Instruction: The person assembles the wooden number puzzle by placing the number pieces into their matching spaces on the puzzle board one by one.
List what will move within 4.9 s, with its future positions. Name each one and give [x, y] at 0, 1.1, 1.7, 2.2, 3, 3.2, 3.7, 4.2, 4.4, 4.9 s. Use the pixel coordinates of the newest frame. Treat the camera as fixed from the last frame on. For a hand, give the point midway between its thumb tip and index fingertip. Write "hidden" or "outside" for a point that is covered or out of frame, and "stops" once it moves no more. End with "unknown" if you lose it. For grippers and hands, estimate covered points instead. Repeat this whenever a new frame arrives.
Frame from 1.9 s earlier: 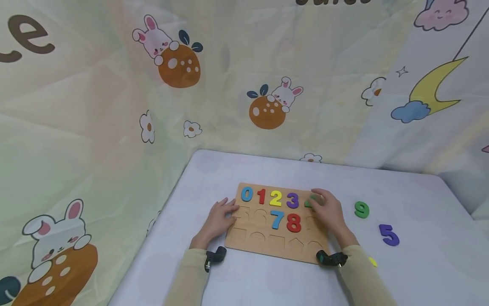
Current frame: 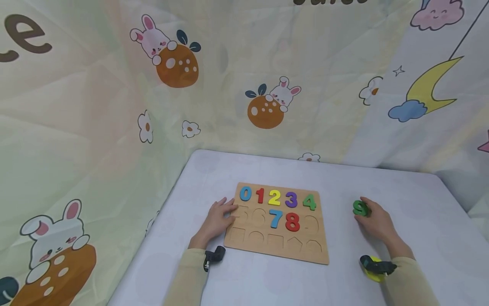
green number 9 piece: [361, 208] [339, 208] [326, 213] [318, 214] [313, 220] [311, 221] stops
right hand: [362, 207] [342, 206] [328, 212] [320, 213] [315, 220] [314, 220] [315, 222] [326, 216] [342, 213] [374, 214]

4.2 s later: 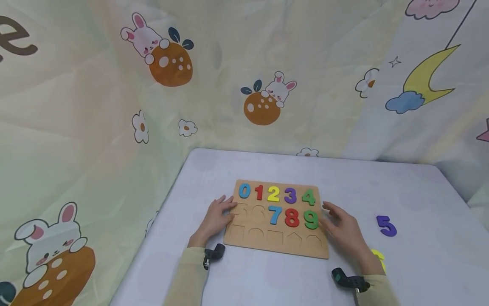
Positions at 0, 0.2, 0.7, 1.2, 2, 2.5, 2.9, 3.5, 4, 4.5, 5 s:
purple number 5 piece: [387, 225] [387, 225] [387, 225] [385, 221] [382, 221] [375, 222] [372, 219] [342, 211] [321, 212] [304, 213] [288, 212]
right hand: [325, 211] [341, 208] [372, 208] [386, 214] [385, 218] [380, 219] [378, 217] [346, 210] [322, 210] [303, 212] [286, 212]

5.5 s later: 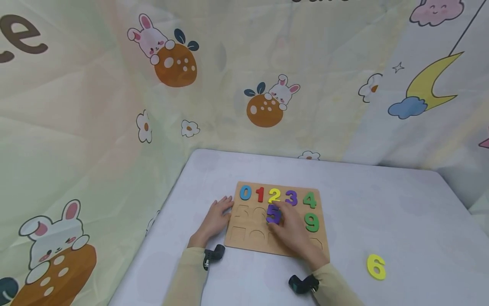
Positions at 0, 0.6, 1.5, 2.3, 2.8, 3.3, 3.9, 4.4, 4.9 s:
purple number 5 piece: [274, 214] [260, 213] [245, 213] stops
right hand: [272, 214] [258, 213] [243, 213] [240, 212] [251, 211] [282, 206] [316, 206] [346, 217] [367, 226]

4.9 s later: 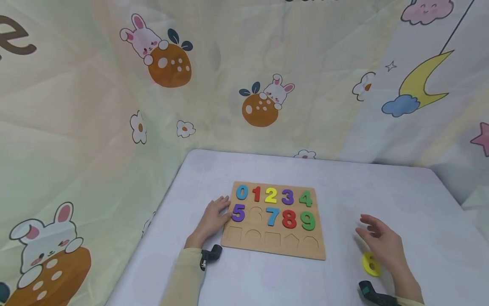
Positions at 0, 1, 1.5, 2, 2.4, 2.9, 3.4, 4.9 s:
yellow number 6 piece: [371, 264] [371, 262] [372, 257] [371, 255] [362, 243] [339, 225] [313, 222] [259, 214]
right hand: [362, 223] [370, 255] [371, 253] [370, 254] [363, 242] [341, 225] [314, 222] [258, 215]

